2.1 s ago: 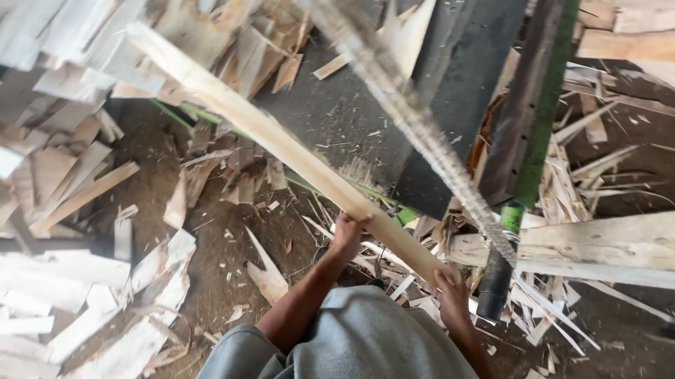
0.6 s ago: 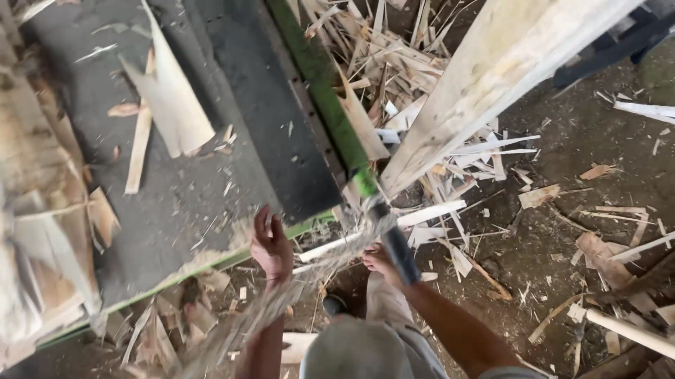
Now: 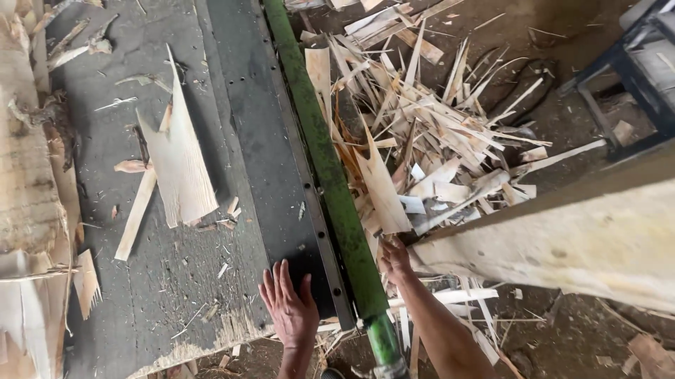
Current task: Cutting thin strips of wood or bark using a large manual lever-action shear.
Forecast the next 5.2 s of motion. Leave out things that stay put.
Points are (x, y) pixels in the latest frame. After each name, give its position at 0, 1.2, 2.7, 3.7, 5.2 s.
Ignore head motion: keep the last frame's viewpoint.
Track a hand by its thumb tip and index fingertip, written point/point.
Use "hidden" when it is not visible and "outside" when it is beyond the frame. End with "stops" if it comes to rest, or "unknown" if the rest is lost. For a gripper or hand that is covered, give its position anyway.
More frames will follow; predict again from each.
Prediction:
long veneer piece with a dark-edged notch: (382, 189) (370, 191) (216, 235) (303, 191) (310, 189)
green shear lever blade with black handle: (327, 179) (327, 179) hidden (291, 229) (331, 186)
left hand: (306, 275)/(281, 261) (300, 277)/(277, 262) (281, 286)/(274, 262) (319, 229)/(299, 206) (329, 211)/(324, 199)
right hand: (383, 241)/(384, 234) (371, 231)/(372, 233) (365, 309)/(367, 286) outside/(424, 351) (399, 355)/(412, 305)

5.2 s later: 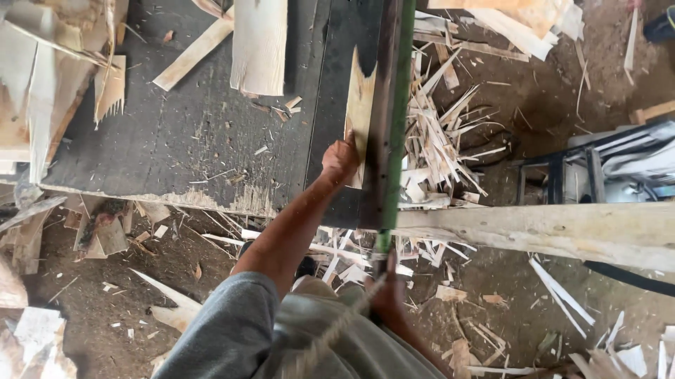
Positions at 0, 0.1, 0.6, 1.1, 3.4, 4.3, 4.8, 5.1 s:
long veneer piece with a dark-edged notch: (360, 116) (360, 114) (332, 139) (324, 137) hidden hidden hidden hidden
short veneer piece with pointed tips: (259, 44) (259, 44) (259, 44) (259, 44) (259, 44) (326, 59) (358, 118) (362, 121)
green shear lever blade with black handle: (392, 121) (385, 114) (404, 116) (403, 139) (419, 85) (409, 101) (413, 118) (407, 120)
left hand: (349, 145)/(346, 134) (352, 143)/(346, 132) (303, 163)/(304, 147) (284, 113)/(289, 119) (261, 91)/(233, 79) (309, 112)/(310, 107) (343, 169)/(330, 136) (350, 172)/(336, 139)
right hand: (364, 272)/(390, 242) (358, 275)/(382, 246) (382, 283)/(412, 240) (380, 284)/(409, 245) (382, 297)/(401, 275) (373, 279)/(395, 253) (382, 282)/(400, 259) (378, 280)/(395, 256)

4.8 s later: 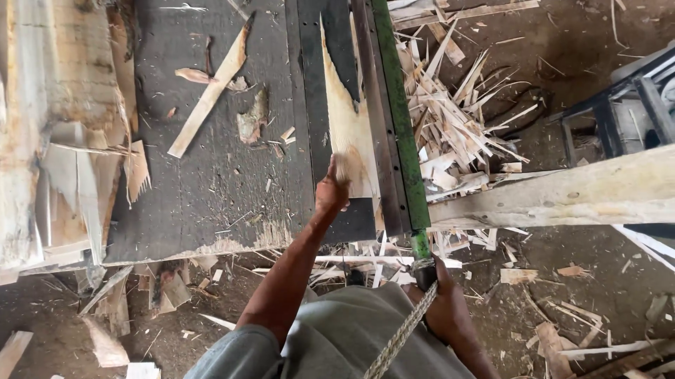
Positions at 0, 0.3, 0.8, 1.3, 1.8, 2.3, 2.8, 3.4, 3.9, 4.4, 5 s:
short veneer piece with pointed tips: (349, 132) (353, 135) (350, 142) (348, 137) (326, 165) (313, 171) (323, 165) (295, 206) (240, 301) outside hidden
green shear lever blade with black handle: (395, 121) (393, 126) (384, 135) (375, 135) (380, 135) (373, 140) (377, 126) (387, 153) outside stops
left hand: (350, 182)/(331, 154) (358, 183)/(338, 155) (356, 183)/(334, 159) (360, 182)/(338, 153) (301, 193)/(298, 174) (283, 169)/(287, 157) (294, 162)/(294, 153) (284, 219)/(291, 210) (277, 296)/(278, 276) outside/(24, 333) (101, 292)/(112, 271)
right hand: (407, 286)/(422, 259) (405, 284)/(418, 257) (406, 286)/(420, 253) (388, 273)/(400, 250) (405, 284)/(419, 261) (404, 288)/(415, 266) (393, 277)/(405, 262) (410, 275)/(415, 265) (315, 297)/(314, 289) (292, 278)/(293, 272) (240, 287)/(240, 277)

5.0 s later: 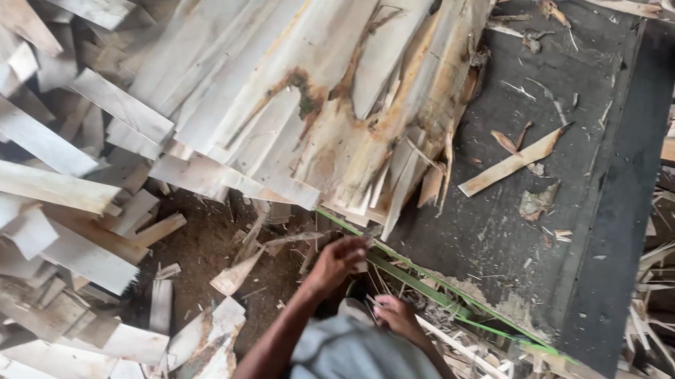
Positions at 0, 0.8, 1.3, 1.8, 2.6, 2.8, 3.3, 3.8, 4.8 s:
large ragged veneer sheet with a hole: (353, 79) (353, 79) (353, 79) (353, 79) (403, 72) (414, 81) (414, 123) (408, 136) (397, 157)
left hand: (361, 250)/(364, 238) (321, 208)/(315, 193) (322, 207)/(314, 186) (327, 197)/(319, 187) (351, 176)/(350, 172) (362, 194)/(357, 194) (349, 169)/(331, 146) (355, 170)/(332, 144) (347, 161)/(332, 154)
right hand: (376, 309)/(375, 299) (383, 269)/(382, 263) (413, 247)/(407, 233) (453, 245)/(444, 195) (411, 216)/(404, 202) (421, 222)/(423, 214) (442, 271)/(452, 277) (447, 279)/(449, 272) (463, 296)/(462, 285)

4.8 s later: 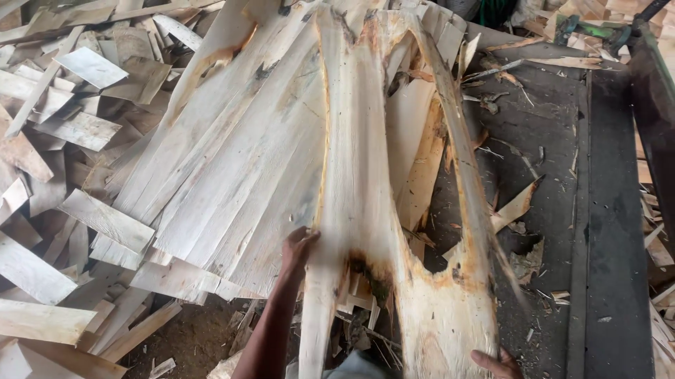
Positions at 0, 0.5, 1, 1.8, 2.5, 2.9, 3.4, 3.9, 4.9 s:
large ragged veneer sheet with a hole: (369, 216) (372, 220) (389, 232) (412, 298) (418, 282) (416, 280) (425, 277) (416, 258) (416, 254)
left hand: (318, 231)/(306, 225) (337, 241)/(335, 233) (349, 250)/(349, 240) (368, 289)/(362, 270) (386, 305)/(384, 284) (381, 302)/(380, 286) (387, 310)/(386, 290) (459, 337)/(443, 294) (441, 321)/(440, 291)
right hand: (476, 350)/(473, 336) (466, 361)/(475, 343) outside outside outside outside/(457, 359) outside/(465, 378) outside outside

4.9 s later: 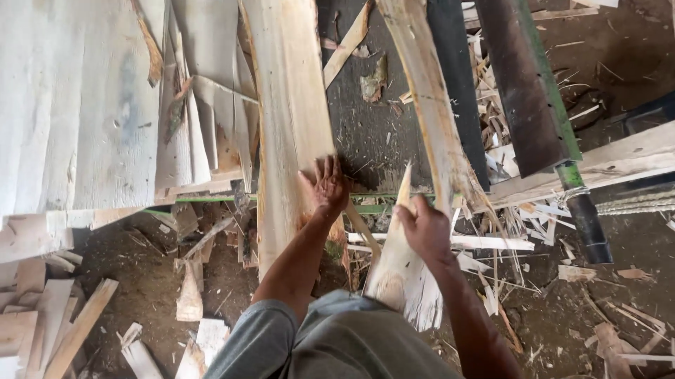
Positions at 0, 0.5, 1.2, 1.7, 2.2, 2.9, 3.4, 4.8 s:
large ragged veneer sheet with a hole: (297, 126) (296, 125) (270, 110) (274, 125) (286, 111) (287, 111) (287, 111) (296, 139)
torn veneer scrap with a pointed end: (401, 268) (419, 267) (415, 270) (408, 266) (412, 256) (405, 283) (409, 286) hidden
left hand: (343, 178)/(335, 154) (347, 173)/(335, 153) (244, 173)/(224, 174) (351, 237)/(354, 228) (367, 271)/(344, 271) (389, 306)/(386, 296) (379, 309)/(378, 303) (251, 234)/(243, 237)
right hand: (396, 208)/(407, 212) (413, 198)/(423, 199) (412, 210)/(435, 210) (396, 208)/(422, 197) (435, 201)/(444, 210) (396, 255)/(429, 243) (433, 272)/(434, 271) unknown

